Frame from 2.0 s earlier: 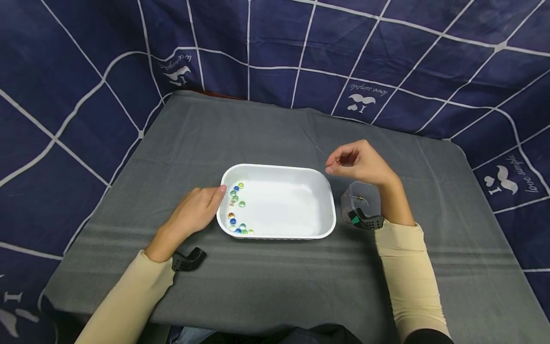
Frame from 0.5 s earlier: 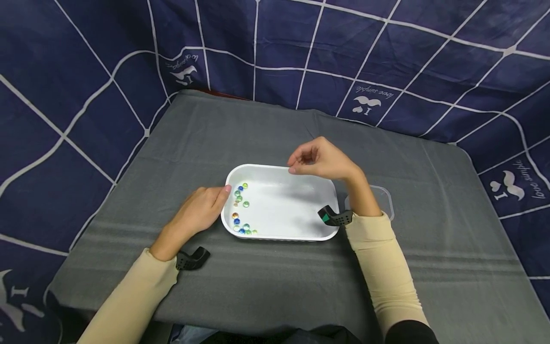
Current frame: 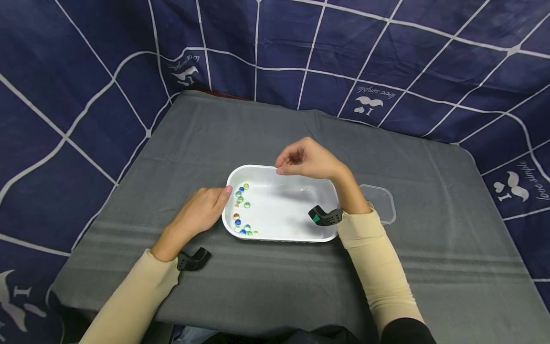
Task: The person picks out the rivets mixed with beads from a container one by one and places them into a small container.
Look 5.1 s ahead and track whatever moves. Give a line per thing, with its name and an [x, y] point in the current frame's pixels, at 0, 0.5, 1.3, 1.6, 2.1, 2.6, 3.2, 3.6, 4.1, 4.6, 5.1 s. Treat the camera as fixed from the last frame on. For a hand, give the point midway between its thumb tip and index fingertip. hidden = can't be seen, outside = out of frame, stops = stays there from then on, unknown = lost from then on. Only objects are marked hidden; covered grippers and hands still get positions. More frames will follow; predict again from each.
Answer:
right hand: [275, 171] [260, 172] [244, 181] [240, 190] [236, 203] [236, 204] [234, 207] [232, 207] [236, 204] [240, 200] [244, 201]

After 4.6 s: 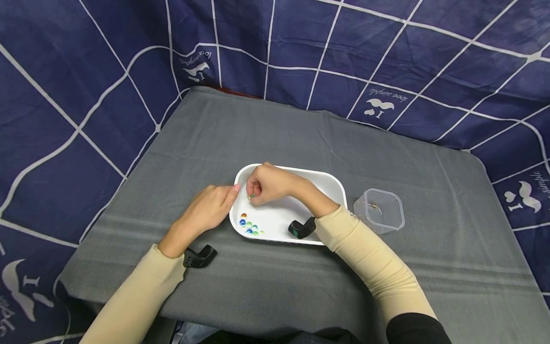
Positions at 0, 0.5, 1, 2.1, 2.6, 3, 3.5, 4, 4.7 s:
small metal rivet: [251, 198] [254, 196] [257, 196] [265, 189] [275, 187] [284, 186] [294, 184] [303, 184] [317, 183]
right hand: [249, 199] [253, 200] [256, 198] [264, 191] [274, 189] [283, 188] [292, 188] [301, 187] [316, 185]

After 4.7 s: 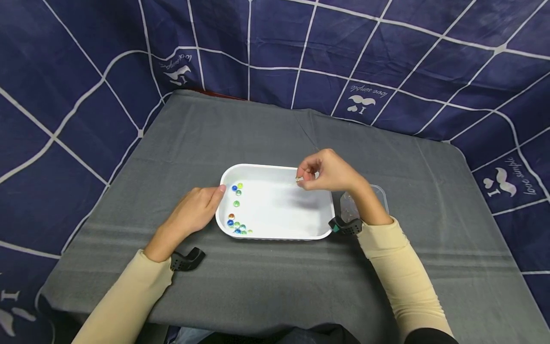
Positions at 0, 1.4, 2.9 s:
small metal rivet: [299, 180] [332, 183] [369, 188]
right hand: [298, 182] [331, 185] [371, 193]

